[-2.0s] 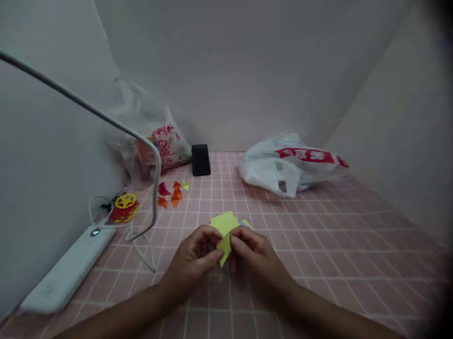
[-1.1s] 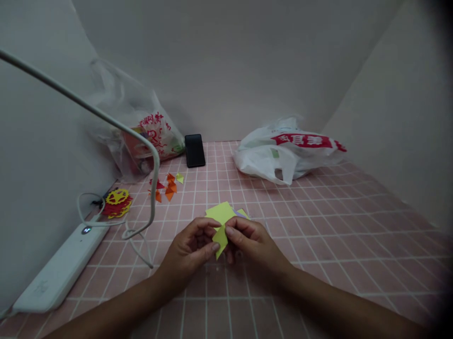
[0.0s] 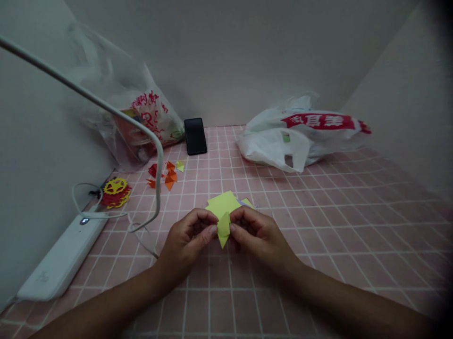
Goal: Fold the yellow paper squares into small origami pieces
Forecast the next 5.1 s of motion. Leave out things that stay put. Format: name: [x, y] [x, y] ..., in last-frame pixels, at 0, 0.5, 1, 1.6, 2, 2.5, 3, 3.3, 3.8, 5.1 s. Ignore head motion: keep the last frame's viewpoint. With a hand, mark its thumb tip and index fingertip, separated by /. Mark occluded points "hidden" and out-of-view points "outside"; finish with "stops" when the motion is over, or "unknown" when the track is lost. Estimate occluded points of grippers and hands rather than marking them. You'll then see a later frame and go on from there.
small folded yellow paper: [224, 229] [223, 230] [220, 226] [221, 230] [221, 233] [224, 244] [223, 241] [222, 236] [219, 226] [219, 234]
left hand: [217, 227]/[217, 224] [217, 229]/[218, 226] [224, 235]/[221, 230] [221, 231]/[219, 236] [221, 234]/[218, 241] [226, 238]/[224, 244] [226, 238]/[222, 246] [225, 235]/[222, 242] [220, 229]/[219, 236] [220, 229]/[217, 242]
right hand: [226, 227]/[229, 231] [224, 228]/[229, 227] [224, 232]/[227, 236] [223, 228]/[231, 237] [224, 231]/[229, 244] [224, 231]/[232, 239] [225, 223]/[230, 236] [224, 225]/[231, 237] [217, 233]/[226, 231] [222, 225]/[230, 234]

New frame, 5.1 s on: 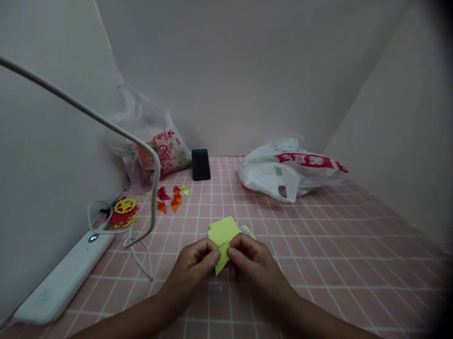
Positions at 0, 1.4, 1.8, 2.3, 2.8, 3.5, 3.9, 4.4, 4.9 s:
small folded yellow paper: [222, 256] [225, 265] [224, 263] [225, 259] [224, 261] [229, 255] stops
left hand: [223, 251]/[219, 265] [228, 256]/[222, 264] [225, 250]/[224, 265] [223, 248]/[224, 258] [224, 253]/[222, 256] [225, 261]/[225, 263] [215, 267]/[224, 267] [215, 270]/[223, 266] [217, 268]/[223, 264]
right hand: [225, 248]/[231, 257] [227, 251]/[232, 262] [229, 252]/[232, 263] [229, 249]/[231, 260] [228, 251]/[229, 262] [230, 246]/[230, 250] [220, 278]/[225, 259] [231, 265]/[231, 257] [231, 265]/[228, 254]

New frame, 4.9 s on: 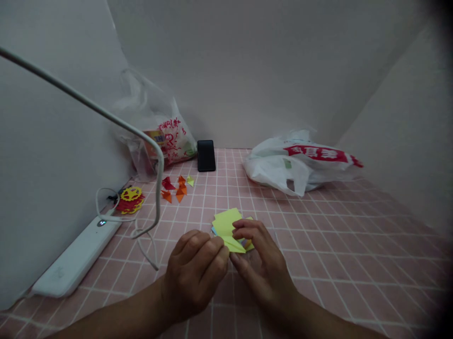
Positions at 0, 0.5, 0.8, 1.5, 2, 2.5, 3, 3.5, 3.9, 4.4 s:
small folded yellow paper: [234, 245] [235, 246] [234, 243] [234, 241] [234, 250] [235, 256] [237, 243] [233, 239] stops
left hand: [223, 256]/[229, 252] [224, 252]/[233, 252] [224, 249]/[233, 251] [226, 245]/[226, 237] [231, 251]/[231, 254] [231, 254]/[230, 261] [236, 258]/[230, 243] [222, 243]/[224, 244] [220, 239]/[221, 244] [220, 241]/[222, 247]
right hand: [237, 253]/[234, 243] [240, 255]/[232, 243] [237, 252]/[230, 244] [234, 243]/[234, 244] [232, 244]/[234, 248] [234, 246]/[236, 251] [239, 233]/[242, 240] [241, 232]/[241, 238] [240, 234]/[241, 240] [235, 239]/[236, 243]

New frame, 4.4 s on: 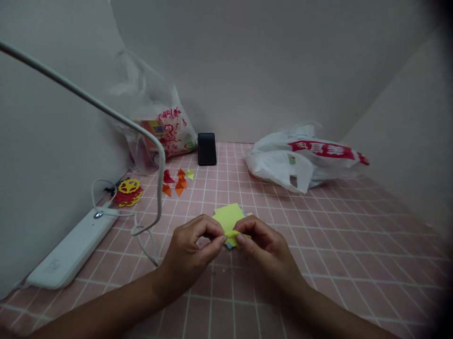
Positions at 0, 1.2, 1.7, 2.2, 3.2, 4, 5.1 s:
small folded yellow paper: [231, 236] [234, 240] [233, 241] [233, 241] [231, 231] [228, 228] [225, 229]
left hand: [221, 237]/[223, 243] [222, 238]/[220, 243] [229, 239]/[229, 245] [227, 238]/[222, 249] [227, 233]/[222, 234] [228, 234]/[219, 236] [222, 228]/[219, 230]
right hand: [237, 235]/[238, 239] [242, 236]/[242, 245] [237, 239]/[240, 247] [238, 238]/[240, 246] [235, 236]/[231, 234] [230, 239]/[234, 243] [231, 241]/[234, 252]

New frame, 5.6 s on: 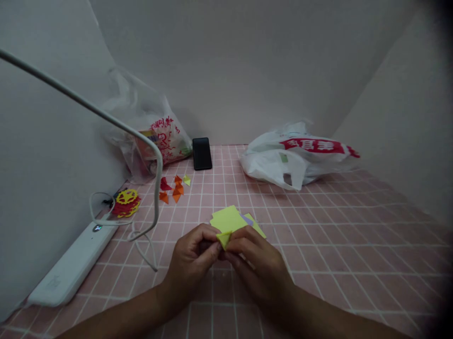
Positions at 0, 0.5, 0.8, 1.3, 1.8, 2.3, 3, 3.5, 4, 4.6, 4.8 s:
left hand: [222, 243]/[222, 247] [221, 245]/[225, 248] [221, 245]/[225, 250] [220, 245]/[224, 250] [220, 244]/[224, 250] [219, 244]/[225, 250] [220, 243]/[226, 250] [220, 245]/[227, 248] [217, 243]/[225, 246] [215, 236]/[216, 237] [218, 241]/[224, 243]
right hand: [230, 251]/[227, 263] [230, 246]/[230, 257] [230, 245]/[230, 256] [232, 243]/[231, 254] [230, 247]/[228, 253] [231, 245]/[230, 254] [229, 241]/[231, 251] [229, 239]/[234, 251] [230, 241]/[234, 248] [233, 238]/[240, 244] [230, 238]/[237, 239]

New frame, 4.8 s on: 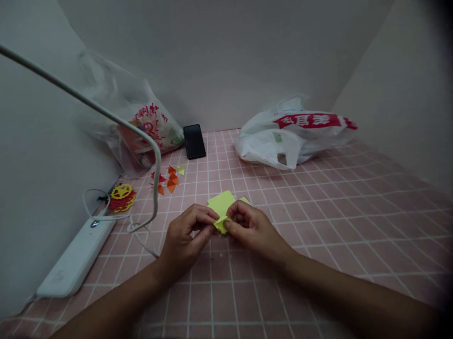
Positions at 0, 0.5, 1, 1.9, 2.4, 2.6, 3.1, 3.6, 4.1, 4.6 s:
small folded yellow paper: [222, 224] [220, 222] [224, 234] [221, 238] [222, 242] [223, 243] [225, 245] [225, 244] [223, 242] [218, 226]
left hand: [212, 225]/[217, 227] [214, 218]/[210, 216] [219, 224]/[218, 218] [217, 224]/[217, 226] [220, 229]/[219, 228] [221, 230]/[220, 229] [222, 231]/[221, 231] [221, 228]/[220, 231] [219, 226]/[219, 230] [209, 218]/[209, 224]
right hand: [224, 222]/[231, 222] [223, 229]/[230, 224] [222, 226]/[232, 230] [217, 227]/[226, 232] [214, 233]/[225, 231] [215, 234]/[226, 233] [216, 235]/[227, 234] [219, 232]/[229, 236] [217, 231]/[226, 234] [217, 231]/[222, 220]

